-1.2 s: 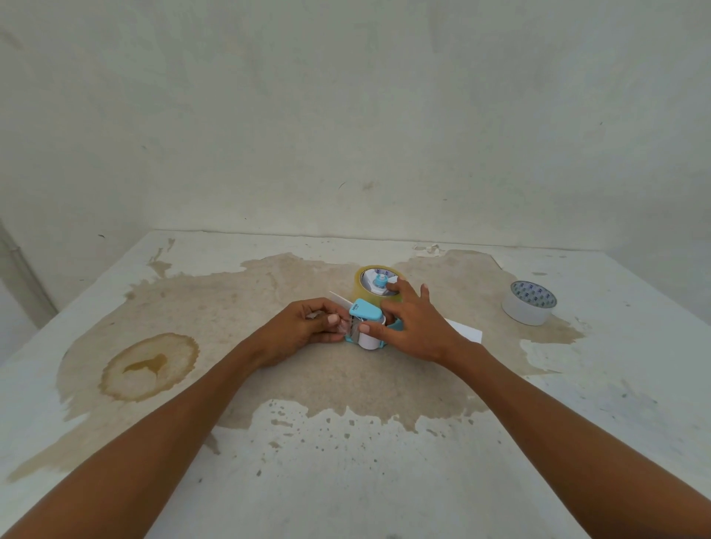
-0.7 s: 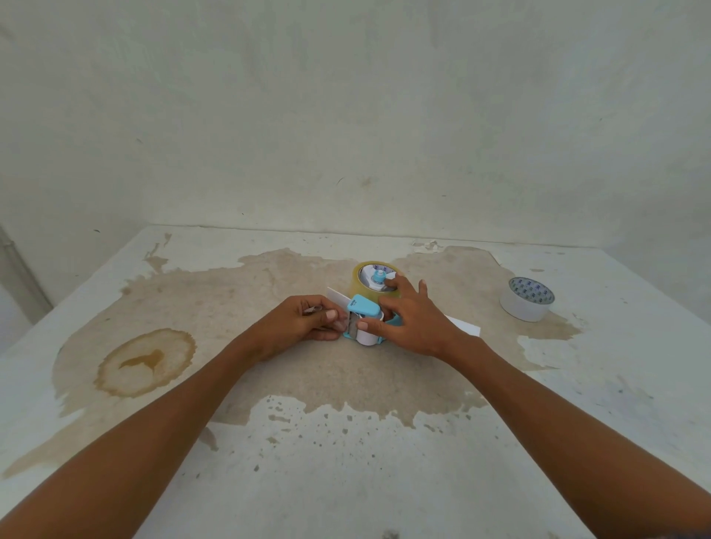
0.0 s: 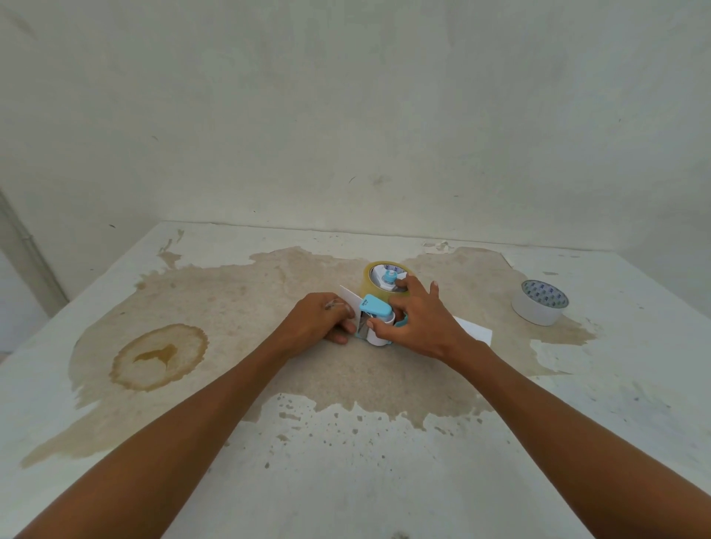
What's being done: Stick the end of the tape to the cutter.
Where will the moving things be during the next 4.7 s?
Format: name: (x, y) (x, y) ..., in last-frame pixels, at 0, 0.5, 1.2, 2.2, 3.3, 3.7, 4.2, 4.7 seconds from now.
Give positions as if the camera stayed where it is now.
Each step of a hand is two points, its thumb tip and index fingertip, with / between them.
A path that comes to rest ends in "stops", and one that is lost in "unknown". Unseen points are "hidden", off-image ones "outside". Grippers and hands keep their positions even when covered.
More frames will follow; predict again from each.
left hand: (345, 307)/(351, 316) (317, 304)/(331, 314) (307, 296)/(303, 293) (307, 297)/(295, 312) (302, 293)/(313, 284) (318, 309)/(327, 304) (363, 337)/(358, 318) (360, 328)/(356, 323)
right hand: (373, 322)/(386, 323) (372, 320)/(382, 319) (372, 320)/(376, 309) (372, 323)/(383, 321) (371, 321)/(376, 312) (372, 321)/(376, 312) (371, 322)/(387, 322) (371, 322)/(388, 324)

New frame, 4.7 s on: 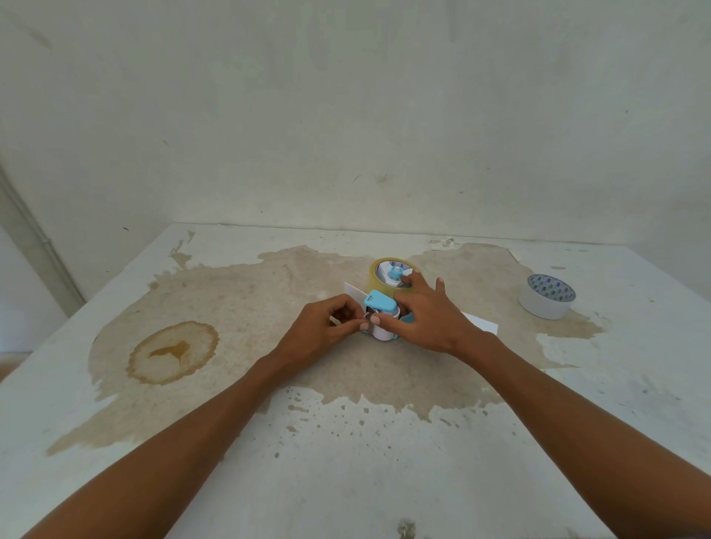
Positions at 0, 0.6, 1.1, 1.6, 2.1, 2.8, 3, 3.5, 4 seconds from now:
right hand: (376, 317)/(393, 320) (376, 317)/(394, 320) (378, 320)/(404, 323) (397, 330)/(406, 317) (403, 329)/(409, 316) (378, 325)/(395, 307) (379, 324)/(395, 305) (378, 324)/(393, 303) (381, 326)/(399, 305)

